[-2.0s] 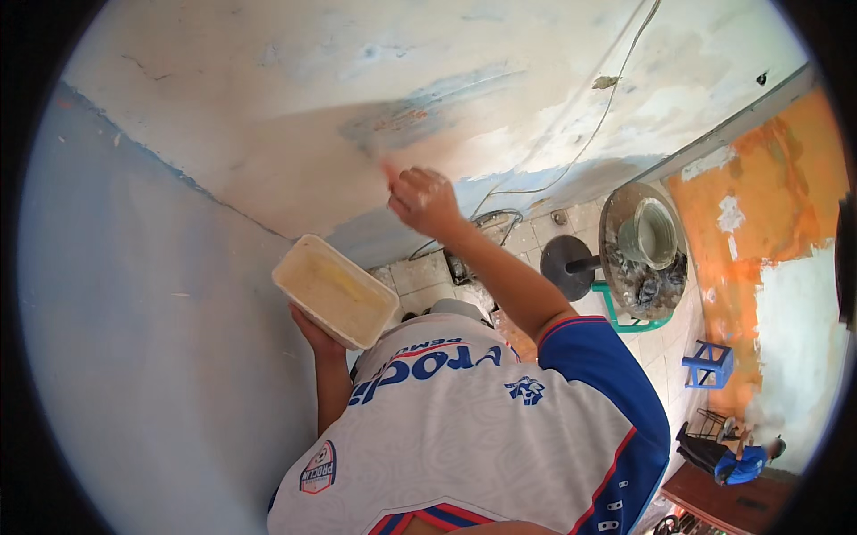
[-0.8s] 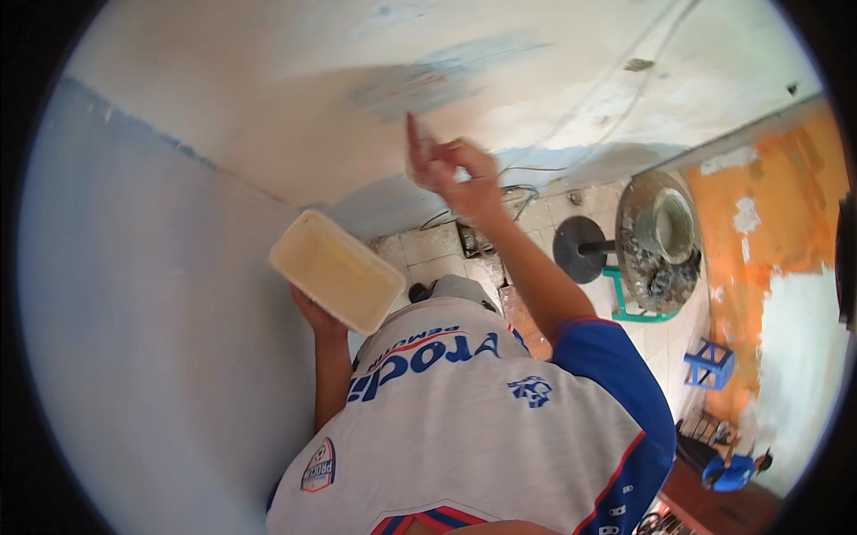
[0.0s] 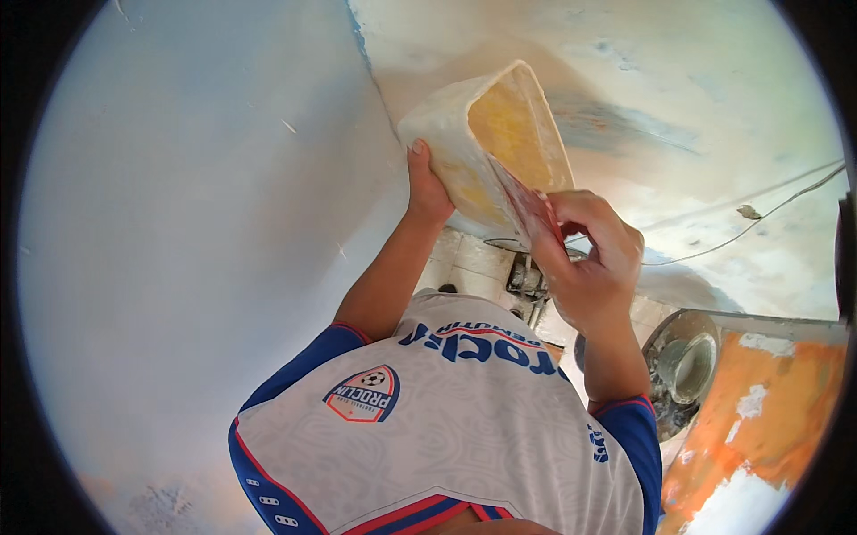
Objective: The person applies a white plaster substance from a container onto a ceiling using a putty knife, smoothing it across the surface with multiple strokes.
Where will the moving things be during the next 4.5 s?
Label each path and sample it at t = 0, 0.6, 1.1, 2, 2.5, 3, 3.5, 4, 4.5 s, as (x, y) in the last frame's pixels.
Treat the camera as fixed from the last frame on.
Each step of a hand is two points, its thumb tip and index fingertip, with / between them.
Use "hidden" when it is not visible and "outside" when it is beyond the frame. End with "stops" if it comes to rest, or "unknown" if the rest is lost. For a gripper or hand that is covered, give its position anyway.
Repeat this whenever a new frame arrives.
white rectangular plaster tub: (489, 150) (526, 195) (534, 233) (524, 289) (475, 288) (416, 255) (391, 259) stops
red plastic putty scraper: (525, 207) (614, 250) (622, 324) (602, 293) (662, 256) (700, 185) (689, 160) (704, 172) (708, 170)
left hand: (412, 137)/(452, 111) (437, 171)/(486, 138) (459, 220)/(504, 179) (475, 270)/(495, 255) (458, 276)/(485, 258) (381, 242)/(411, 228) (359, 248)/(388, 234) stops
right hand: (534, 219)/(547, 214) (645, 259)/(666, 233) (649, 314)/(655, 284) (624, 272)/(614, 255) (681, 258)/(680, 241) (684, 194)/(695, 196) (662, 169)/(683, 166) (681, 174)/(699, 173) (683, 176)/(702, 172)

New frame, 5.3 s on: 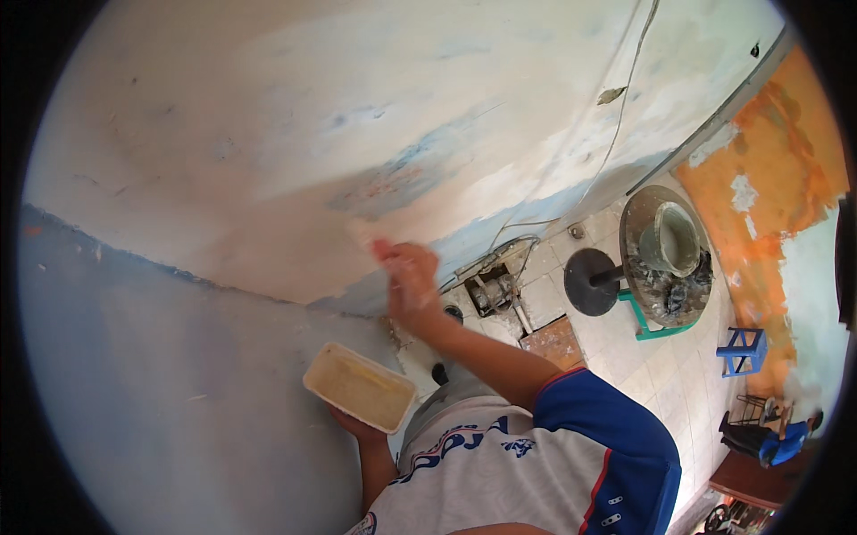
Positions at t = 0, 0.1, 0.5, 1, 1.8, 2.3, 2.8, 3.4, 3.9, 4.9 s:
white rectangular plaster tub: (360, 388) (359, 389) (365, 390) hidden hidden hidden hidden (373, 339) (400, 305) (500, 317)
red plastic putty scraper: (376, 245) (483, 189) (376, 243) (368, 236) (440, 235) (436, 224) (527, 111) (424, 300) (472, 355) (655, 368)
right hand: (397, 261)/(392, 252) (471, 204)/(474, 190) (393, 261)/(387, 251) (380, 264)/(371, 257) (435, 245)/(435, 238) (435, 231)/(436, 220) (510, 131)/(526, 109) (462, 295)/(447, 266) (502, 359)/(478, 343) (667, 346)/(647, 328)

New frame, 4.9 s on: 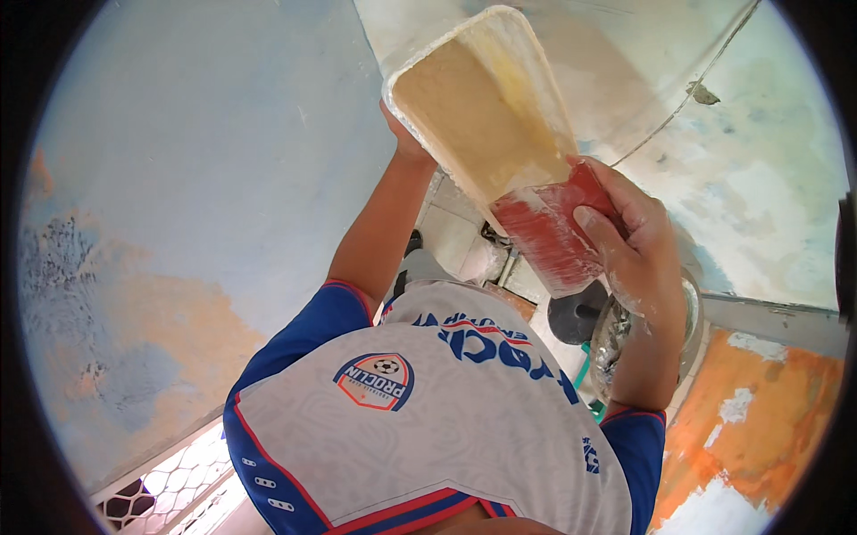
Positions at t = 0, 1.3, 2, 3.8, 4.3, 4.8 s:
white rectangular plaster tub: (482, 114) (501, 214) (404, 179) (336, 163) (340, 152) (342, 149)
red plastic putty scraper: (556, 230) (572, 223) (542, 123) (495, 30) (492, 41) (504, 46)
left hand: (393, 81)/(439, 59) (473, 154)/(495, 152) (368, 145)/(405, 143) (306, 146)/(335, 142) (308, 138)/(338, 132) unknown
right hand: (584, 216)/(576, 167) (600, 208)/(587, 179) (565, 130)/(559, 115) (496, 48)/(488, 25) (498, 62)/(492, 34) (508, 66)/(509, 41)

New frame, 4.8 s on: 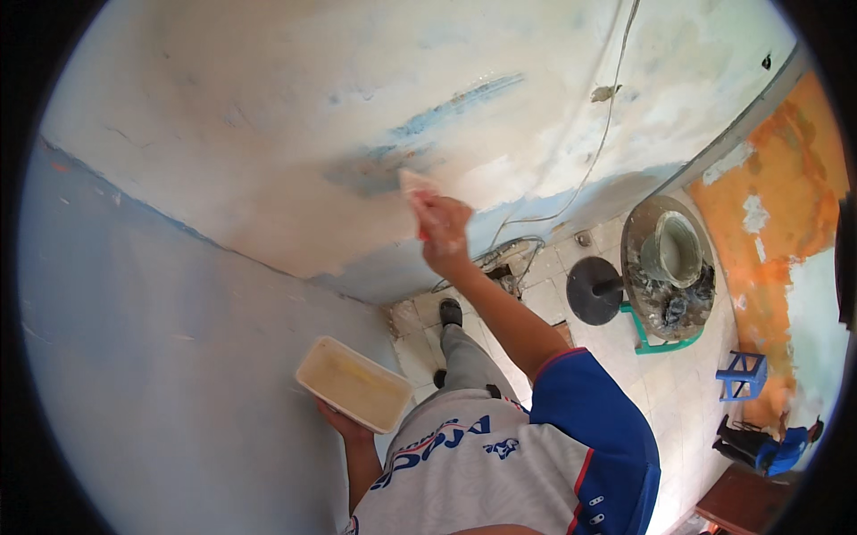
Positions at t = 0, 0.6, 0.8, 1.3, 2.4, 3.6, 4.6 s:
white rectangular plaster tub: (354, 385) (354, 381) (356, 384) (352, 391) (368, 399) (350, 385) (353, 380)
red plastic putty scraper: (420, 198) (460, 194) (557, 129) (538, 122) (553, 105) (407, 195) (449, 140)
right hand: (437, 214)/(423, 191) (466, 203)/(464, 183) (534, 154)/(545, 132) (526, 147)/(534, 124) (536, 136)/(545, 100) (424, 210)/(411, 191) (452, 160)/(447, 136)

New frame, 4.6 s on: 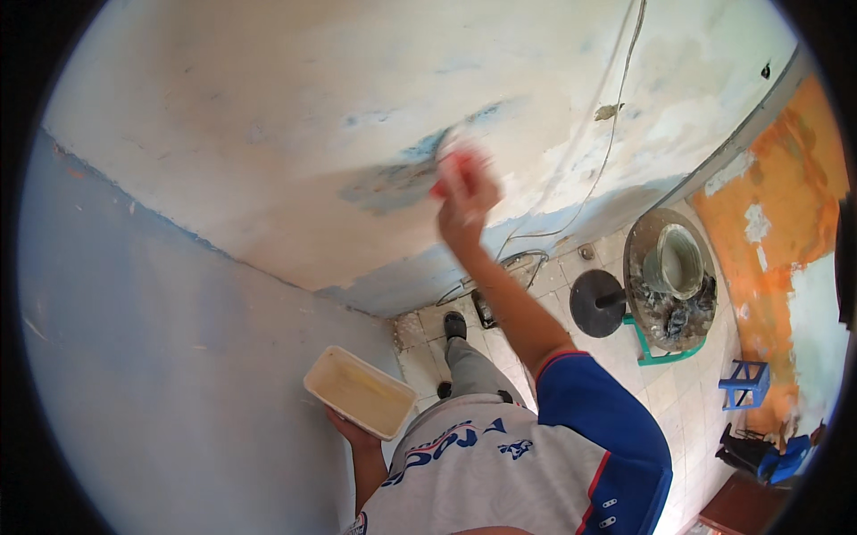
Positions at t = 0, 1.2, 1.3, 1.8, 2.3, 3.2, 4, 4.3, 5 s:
white rectangular plaster tub: (360, 392) (358, 392) (358, 394) (361, 395) (366, 411) hidden hidden (379, 413) (366, 332)
red plastic putty scraper: (455, 160) (394, 221) (441, 196) (386, 227) (377, 201) (400, 253) (457, 160) (369, 267) (430, 403)
left hand: (326, 402)/(342, 376) (322, 402)/(339, 378) (321, 402)/(338, 377) (326, 405)/(343, 378) (331, 420)/(347, 395) unknown
right hand: (458, 180)/(453, 157) (413, 231)/(398, 212) (446, 213)/(441, 190) (410, 234)/(396, 218) (392, 216)/(381, 198) (401, 261)/(391, 237) (432, 192)/(435, 169) (393, 295)/(382, 264) (464, 404)/(428, 402)

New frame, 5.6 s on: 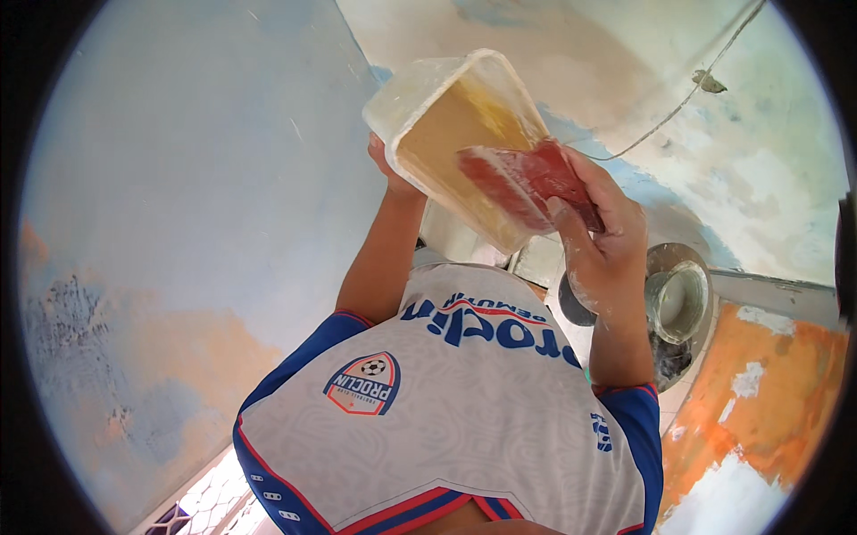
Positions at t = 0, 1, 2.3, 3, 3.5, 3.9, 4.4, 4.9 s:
white rectangular plaster tub: (462, 144) (529, 205) (512, 177) (455, 110) (419, 97) (423, 83) (456, 111) (434, 129)
red plastic putty scraper: (526, 185) (574, 236) (584, 244) (489, 149) (430, 144) (411, 128) (433, 140) (472, 138)
left hand: (368, 123)/(410, 88) (481, 167)/(511, 164) (433, 141)/(476, 119) (396, 74)/(433, 63) (363, 49)/(406, 40) (365, 37)/(412, 30) (415, 60)/(448, 72) (424, 83)/(446, 87)
right hand: (560, 206)/(557, 151) (600, 237)/(594, 202) (614, 240)/(618, 196) (520, 137)/(526, 106) (457, 144)/(474, 101) (436, 127)/(453, 84) (461, 138)/(477, 103) (494, 131)/(508, 110)

